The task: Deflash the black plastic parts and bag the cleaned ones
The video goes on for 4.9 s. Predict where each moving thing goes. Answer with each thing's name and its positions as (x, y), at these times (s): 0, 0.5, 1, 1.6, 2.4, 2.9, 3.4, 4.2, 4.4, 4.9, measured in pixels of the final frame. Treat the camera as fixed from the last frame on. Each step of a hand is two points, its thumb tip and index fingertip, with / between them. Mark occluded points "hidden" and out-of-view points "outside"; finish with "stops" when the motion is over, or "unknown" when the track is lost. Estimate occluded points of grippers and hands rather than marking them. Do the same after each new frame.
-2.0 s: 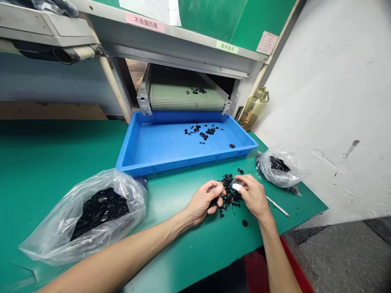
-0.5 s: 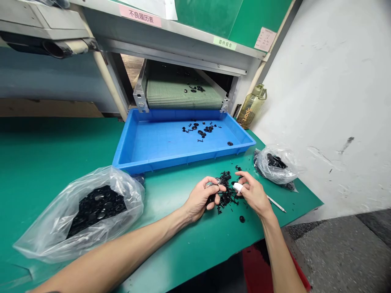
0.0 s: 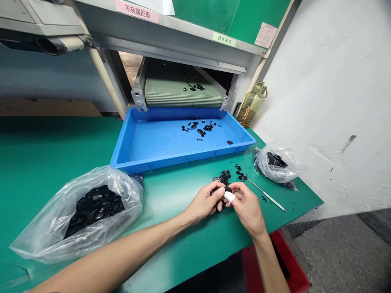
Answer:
handful of black plastic parts: (217, 196) (220, 201) (211, 192) (216, 198) (218, 200) (219, 207) (220, 204) (206, 185) (210, 195) (201, 187)
left hand: (227, 188)/(227, 192) (229, 192)/(224, 201) (218, 180)/(219, 180) (226, 186)/(226, 187) (229, 191)/(226, 199) (231, 194)/(226, 206) (232, 194)/(226, 207) (213, 175)/(211, 183) (218, 179)/(216, 188) (205, 170)/(209, 176)
right hand: (230, 193)/(229, 188) (228, 192)/(224, 195) (237, 199)/(225, 190) (237, 194)/(233, 190) (237, 189)/(232, 180) (232, 202)/(225, 196) (234, 204)/(229, 190) (234, 186)/(223, 178) (225, 177)/(215, 174) (220, 182)/(213, 182)

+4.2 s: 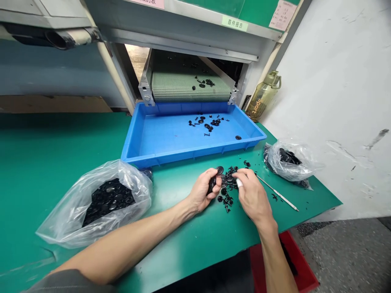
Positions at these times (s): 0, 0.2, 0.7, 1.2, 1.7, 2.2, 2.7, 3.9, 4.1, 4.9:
handful of black plastic parts: (213, 181) (217, 191) (208, 183) (222, 193) (222, 196) (221, 193) (213, 187) (213, 184) (212, 182) (223, 195)
left hand: (220, 171)/(218, 179) (226, 176)/(223, 184) (212, 166)/(216, 172) (231, 180)/(231, 182) (238, 190)/(231, 191) (229, 179)/(228, 183) (221, 170)/(221, 176) (221, 171)/(222, 169) (217, 166)/(218, 170) (234, 183)/(229, 192)
right hand: (242, 182)/(231, 174) (233, 174)/(222, 170) (227, 178)/(220, 178) (240, 183)/(238, 179) (242, 194)/(236, 185) (240, 183)/(233, 182) (237, 191)/(230, 187) (236, 180)/(229, 174) (235, 182)/(229, 178) (233, 190)/(228, 181)

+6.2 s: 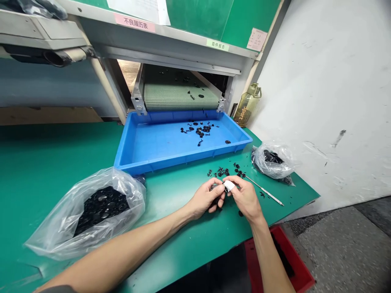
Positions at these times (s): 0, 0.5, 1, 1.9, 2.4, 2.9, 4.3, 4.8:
slim metal deburring knife: (265, 190) (265, 190) (265, 190) (273, 191) (277, 191) (278, 191) (263, 189) (260, 197)
handful of black plastic parts: (215, 198) (214, 200) (217, 197) (220, 185) (267, 157) (279, 149) hidden hidden
left hand: (226, 185)/(223, 189) (225, 185)/(222, 193) (224, 183)/(221, 191) (232, 175)/(225, 179) (280, 152)/(272, 153) (286, 143)/(280, 148) (215, 168)/(223, 166) (229, 170)/(231, 172)
right hand: (230, 183)/(223, 182) (226, 192)/(222, 184) (233, 188)/(224, 183) (267, 191)/(261, 184) (268, 194)/(261, 185) (267, 193)/(259, 185) (258, 185)/(253, 180) (268, 186)/(263, 183)

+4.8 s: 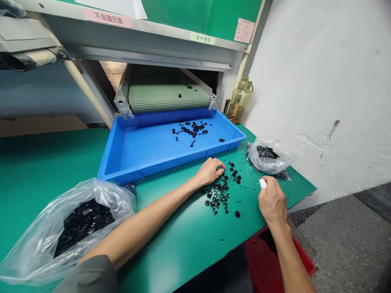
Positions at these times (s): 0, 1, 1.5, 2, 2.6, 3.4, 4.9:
slim metal deburring knife: (255, 197) (244, 224) (245, 231) (244, 234) (248, 230) (253, 241) hidden
small black plastic disc: hidden (219, 206) (224, 214) (224, 216) (223, 212) (224, 211) hidden
small black plastic disc: (237, 214) (237, 214) (237, 214) (237, 214) (237, 214) (237, 214) (225, 212)
left hand: (223, 170)/(225, 172) (220, 207)/(219, 202) (227, 220)/(227, 211) (229, 223)/(226, 215) (225, 213)/(226, 209) (224, 213)/(224, 208) (227, 209)/(227, 207)
right hand: (263, 184)/(258, 181) (241, 220)/(232, 209) (238, 226)/(230, 219) (238, 227)/(230, 222) (243, 226)/(233, 220) (237, 225)/(228, 219) (234, 216)/(224, 207)

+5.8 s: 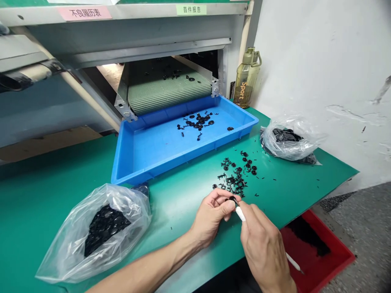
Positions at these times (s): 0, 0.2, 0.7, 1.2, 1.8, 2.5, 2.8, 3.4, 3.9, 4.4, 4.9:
slim metal deburring knife: (269, 237) (273, 241) (263, 243) (283, 196) (272, 209) (264, 231) (261, 230) (261, 231) (261, 233) (259, 237) (258, 227)
small black plastic disc: hidden hidden hidden (257, 171) (244, 195) (231, 196) stops
left hand: (236, 203)/(231, 198) (237, 204)/(232, 202) (235, 196)/(233, 195) (235, 196)/(235, 196) (236, 197)/(237, 194) (229, 192)/(232, 191) (228, 192)/(229, 193) (231, 194)/(229, 192) (234, 198)/(234, 194) (237, 200)/(232, 198) (230, 191)/(229, 191)
right hand: (245, 215)/(236, 202) (246, 216)/(235, 205) (242, 202)/(240, 216) (261, 176)/(254, 171) (253, 199)/(251, 202) (251, 215)/(239, 202) (249, 215)/(236, 204) (251, 215)/(238, 205) (249, 217)/(236, 206) (242, 213)/(233, 211) (244, 203)/(240, 213)

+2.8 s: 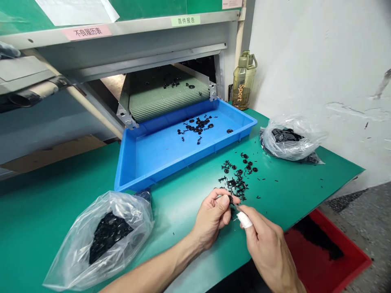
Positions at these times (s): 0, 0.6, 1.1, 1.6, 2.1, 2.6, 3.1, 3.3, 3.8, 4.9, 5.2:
slim metal deburring knife: (263, 234) (263, 234) (262, 237) (260, 241) (260, 231) (282, 188) (266, 224) (268, 233) (266, 236) (272, 187) (263, 222)
small black plastic disc: hidden hidden hidden hidden hidden (256, 167) (234, 197) (233, 196) (231, 199) hidden hidden
small black plastic disc: hidden hidden hidden hidden hidden hidden hidden hidden hidden (247, 174) (233, 196)
left hand: (228, 195)/(229, 196) (230, 197)/(229, 196) (234, 201)/(234, 197) (237, 204)/(232, 202) (230, 195)/(229, 194) (229, 193)/(234, 192) (231, 195)/(237, 196) (231, 195)/(237, 194) (235, 199)/(234, 199) (227, 190)/(233, 196) (231, 194)/(235, 198)
right hand: (250, 218)/(236, 207) (252, 218)/(238, 208) (250, 220)/(237, 209) (242, 216)/(233, 214) (244, 206)/(241, 216) (260, 173)/(253, 168) (249, 206)/(236, 193) (249, 213)/(238, 202) (243, 212)/(235, 208) (256, 176)/(247, 173) (247, 205)/(231, 193)

